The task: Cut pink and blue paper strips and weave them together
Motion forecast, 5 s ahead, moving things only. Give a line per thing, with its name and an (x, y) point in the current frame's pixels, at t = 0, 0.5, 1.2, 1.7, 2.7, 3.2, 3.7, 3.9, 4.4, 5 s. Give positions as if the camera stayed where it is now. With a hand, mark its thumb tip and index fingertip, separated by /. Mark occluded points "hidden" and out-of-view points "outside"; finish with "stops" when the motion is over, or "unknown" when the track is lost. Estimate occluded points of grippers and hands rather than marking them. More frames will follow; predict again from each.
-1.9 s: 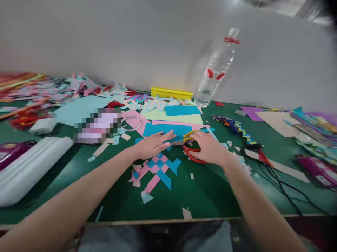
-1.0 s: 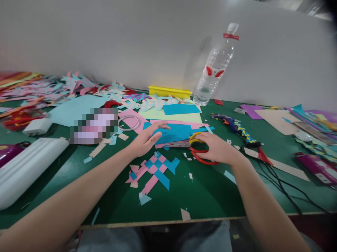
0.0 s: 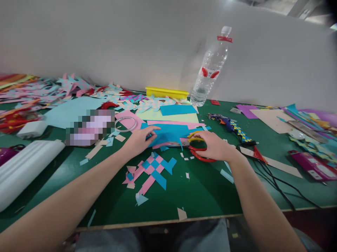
left hand: (157, 136)/(160, 129) (158, 138)/(163, 139) (155, 142)/(169, 137) (158, 143)/(170, 136) (157, 141)/(164, 135) (157, 143)/(163, 137) (156, 143)/(165, 137) (157, 144)/(165, 137) (153, 142)/(165, 137) (153, 142)/(165, 137)

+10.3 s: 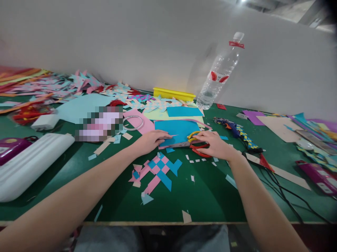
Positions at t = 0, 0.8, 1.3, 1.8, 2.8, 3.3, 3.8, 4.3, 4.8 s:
scissors with red and yellow handles: (190, 143) (186, 144) (183, 145) (183, 146) (207, 127) (205, 128) (203, 131) (206, 134) (206, 134)
blue paper strip: hidden hidden hidden hidden (175, 126) (176, 125) (171, 126) (174, 124) (168, 127)
pink paper strip: (184, 120) (184, 120) (184, 120) (184, 120) (184, 120) (184, 120) (178, 121) (178, 121) (174, 122)
left hand: (164, 139)/(172, 138) (164, 139)/(172, 138) (163, 139)/(172, 138) (163, 139)/(173, 138) (165, 144)/(168, 137) (157, 128)/(159, 128) (152, 125)/(155, 124) (153, 126)/(157, 124) (156, 129)/(161, 126)
right hand: (197, 148)/(191, 139) (192, 150)/(187, 140) (190, 150)/(185, 142) (190, 151)/(185, 143) (211, 133)/(216, 128) (208, 133)/(216, 132) (207, 138)/(207, 135) (202, 134)/(199, 127) (173, 138)/(174, 125)

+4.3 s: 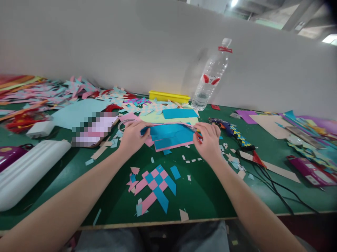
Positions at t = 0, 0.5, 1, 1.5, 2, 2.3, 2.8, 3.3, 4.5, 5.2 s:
blue paper strip: (170, 126) (164, 129) (179, 116) (165, 139) (157, 127) (158, 136) (146, 129) (157, 130) (152, 132) (150, 131)
pink paper strip: (173, 123) (169, 125) (190, 130) stops
left hand: (149, 129)/(153, 126) (152, 132)/(156, 129) (143, 123)/(143, 113) (166, 138)/(167, 149) (157, 126)/(164, 125) (161, 132)/(164, 130) (155, 127)/(159, 124) (161, 136)/(160, 120) (161, 138)/(161, 123) (159, 133)/(158, 127)
right hand: (196, 135)/(194, 128) (169, 140)/(169, 127) (180, 130)/(178, 136) (167, 141)/(169, 152) (172, 136)/(172, 137) (170, 139)/(171, 136) (168, 149)/(162, 138) (172, 139)/(168, 135) (175, 137)/(172, 134) (175, 136)/(175, 132)

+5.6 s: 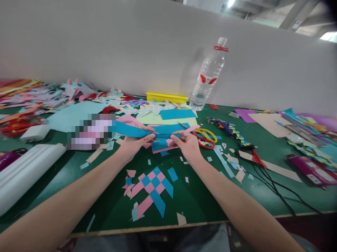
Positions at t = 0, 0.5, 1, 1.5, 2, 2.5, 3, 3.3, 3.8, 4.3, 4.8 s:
blue paper strip: (146, 133) (146, 135) (146, 135) (146, 135) (148, 135) (151, 128) (150, 130) stops
left hand: (155, 135)/(154, 132) (155, 135)/(155, 133) (155, 135)/(155, 133) (155, 136)/(154, 133) (156, 136)/(155, 133) (163, 132)/(162, 126) (164, 135)/(162, 133) (163, 136)/(161, 134) (163, 136)/(160, 135) (163, 135)/(160, 135) (164, 137)/(162, 138)
right hand: (172, 136)/(172, 134) (172, 135)/(172, 136) (172, 135)/(172, 136) (172, 135)/(172, 136) (173, 134)/(173, 135) (177, 131)/(177, 132) (172, 135)/(173, 135) (170, 138)/(169, 137) (172, 137)/(170, 138) (172, 137)/(170, 139) (168, 141)/(167, 144)

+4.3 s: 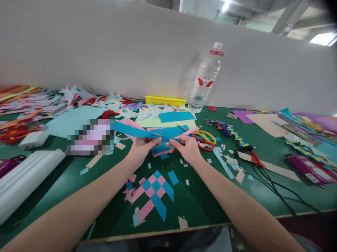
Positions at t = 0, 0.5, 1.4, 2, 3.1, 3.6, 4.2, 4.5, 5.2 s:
blue paper strip: (147, 134) (148, 135) (151, 136) (160, 138) (165, 146) (165, 147) (165, 147) (166, 152) (169, 152)
left hand: (162, 139)/(160, 138) (164, 140)/(162, 141) (166, 143)/(162, 143) (156, 133)/(153, 136) (160, 136)/(156, 139) (159, 136)/(154, 139) (158, 135)/(152, 137) (160, 137)/(154, 139) (160, 135)/(155, 138)
right hand: (171, 140)/(170, 142) (168, 144)/(167, 147) (166, 147)/(165, 150) (166, 148)/(167, 153) (164, 150)/(165, 156) (163, 151)/(166, 157) (163, 152)/(167, 157) (163, 154)/(166, 155) (164, 150)/(165, 154)

